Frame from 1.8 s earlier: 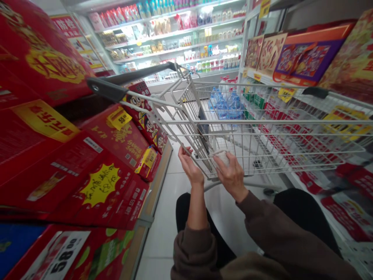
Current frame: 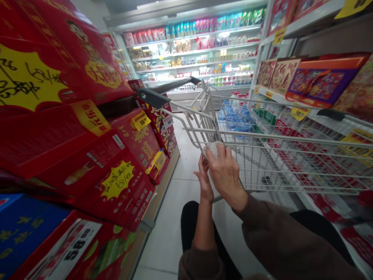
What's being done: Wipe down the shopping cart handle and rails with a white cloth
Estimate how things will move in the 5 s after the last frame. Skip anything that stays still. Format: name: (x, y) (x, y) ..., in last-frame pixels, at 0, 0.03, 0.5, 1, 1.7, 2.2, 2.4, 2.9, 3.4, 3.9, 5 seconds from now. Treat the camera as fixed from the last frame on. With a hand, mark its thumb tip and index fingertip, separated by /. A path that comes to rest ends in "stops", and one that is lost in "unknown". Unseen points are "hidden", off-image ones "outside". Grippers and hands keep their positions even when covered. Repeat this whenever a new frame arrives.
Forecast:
white cloth: (212, 150) (213, 153) (199, 136) (180, 118) (194, 159) (203, 153) (209, 168) (213, 164) (205, 166) (211, 174) (221, 161)
right hand: (206, 156)/(205, 147) (207, 156)/(206, 149) (198, 143)/(191, 133) (183, 135)/(175, 126) (187, 169)/(190, 161) (204, 165)/(197, 156) (207, 171)/(203, 161) (209, 168)/(207, 158) (205, 174)/(199, 167) (210, 181)/(205, 175) (221, 172)/(215, 161)

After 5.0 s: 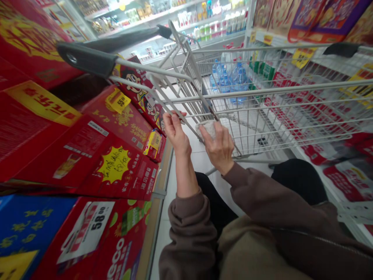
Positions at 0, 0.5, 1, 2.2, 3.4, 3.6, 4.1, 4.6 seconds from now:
white cloth: (209, 131) (217, 145) (222, 145) (222, 141) (210, 137) (215, 144) (218, 135) (225, 122)
left hand: (174, 116)/(178, 115) (174, 115)/(176, 110) (203, 139)/(202, 133) (191, 141)/(198, 131) (197, 126)/(195, 122) (198, 133)/(196, 129) (203, 132)/(192, 123) (215, 122)/(211, 113)
right hand: (210, 142)/(202, 132) (214, 144)/(208, 138) (221, 150)/(215, 143) (222, 147)/(216, 144) (210, 146)/(205, 144) (213, 148)/(209, 147) (217, 144)/(212, 142) (222, 133)/(216, 129)

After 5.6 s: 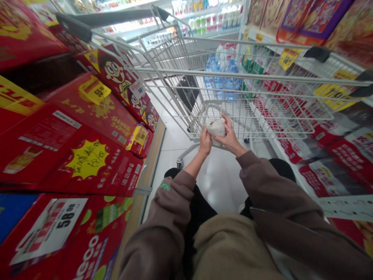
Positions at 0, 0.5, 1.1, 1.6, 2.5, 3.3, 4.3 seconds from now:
white cloth: (217, 128) (218, 126) (218, 125) (218, 127) (218, 125) (222, 129) (241, 126)
left hand: (210, 127)/(213, 124) (203, 117)/(204, 110) (200, 120)/(208, 115) (203, 120)/(208, 116) (205, 118)/(209, 117) (212, 124)/(212, 114) (217, 123)/(219, 114)
right hand: (211, 137)/(214, 125) (214, 131)/(217, 121) (213, 132)/(209, 132) (218, 133)/(210, 127) (215, 131)/(207, 125) (217, 135)/(209, 130) (236, 132)/(229, 126)

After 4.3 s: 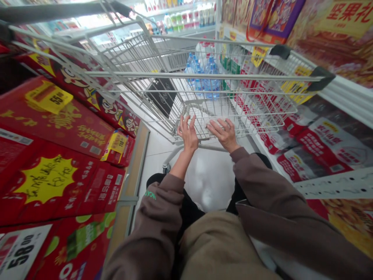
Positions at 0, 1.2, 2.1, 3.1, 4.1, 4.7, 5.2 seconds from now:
white cloth: (218, 126) (231, 129) (249, 112) (257, 122) (265, 125) (262, 124) (270, 123)
left hand: (191, 125)/(195, 116) (203, 127)/(199, 117) (222, 118)/(223, 113) (229, 121)/(228, 113) stops
right hand: (214, 132)/(206, 127) (229, 133)/(221, 128) (245, 119)/(236, 113) (255, 127)/(245, 122) (267, 130)/(257, 124) (269, 126)/(270, 118) (273, 127)/(276, 118)

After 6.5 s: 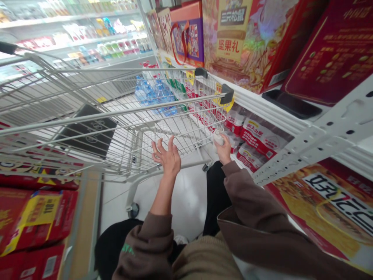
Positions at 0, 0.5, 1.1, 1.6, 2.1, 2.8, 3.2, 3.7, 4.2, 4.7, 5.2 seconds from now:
white cloth: (218, 139) (222, 139) (218, 143) (217, 144) (220, 139) (203, 145) (201, 145) (196, 139) (186, 133) (177, 142) (176, 150)
left hand: (173, 145)/(172, 137) (176, 145)/(172, 137) (175, 146)/(173, 137) (174, 146)/(172, 137) (175, 146)/(172, 137) (156, 154)/(150, 145) (156, 153)/(150, 145) (142, 156)/(135, 146) (150, 155)/(139, 145) (150, 157)/(143, 147) (124, 166)/(119, 156)
right hand: (217, 139)/(220, 133) (219, 140)/(223, 134) (216, 141)/(221, 138) (214, 144)/(219, 141) (215, 141)/(220, 137) (204, 149)/(200, 141) (203, 148)/(196, 143) (196, 145)/(187, 140) (187, 143)/(178, 138) (176, 151)/(166, 149) (176, 157)/(165, 154)

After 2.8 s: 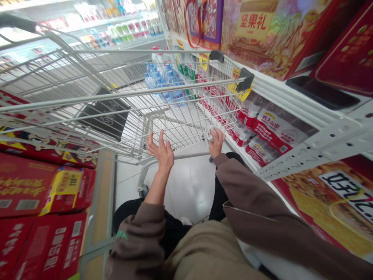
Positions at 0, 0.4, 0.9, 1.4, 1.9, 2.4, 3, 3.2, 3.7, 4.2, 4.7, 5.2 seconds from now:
white cloth: (213, 135) (211, 135) (207, 128) (197, 122) (188, 130) (185, 138) (174, 140) (171, 139) (152, 136) (156, 147) (140, 148) (138, 164)
left hand: (167, 140)/(161, 131) (167, 139)/(161, 131) (154, 141)/(147, 132) (161, 140)/(151, 130) (161, 142)/(155, 132) (136, 150)/(132, 139) (123, 151)/(112, 142) (111, 150)/(105, 140) (107, 153)/(89, 147) (100, 157)/(79, 156) (83, 168)/(77, 157) (86, 171)/(81, 160)
right hand: (214, 140)/(209, 131) (213, 138)/(206, 133) (206, 135)/(197, 129) (197, 132)/(188, 126) (186, 139)/(176, 136) (185, 145)/(175, 142) (175, 146)/(164, 143) (169, 144)/(160, 141) (154, 147)/(143, 143) (155, 153)/(145, 152) (140, 159)/(129, 157) (134, 172)/(128, 172)

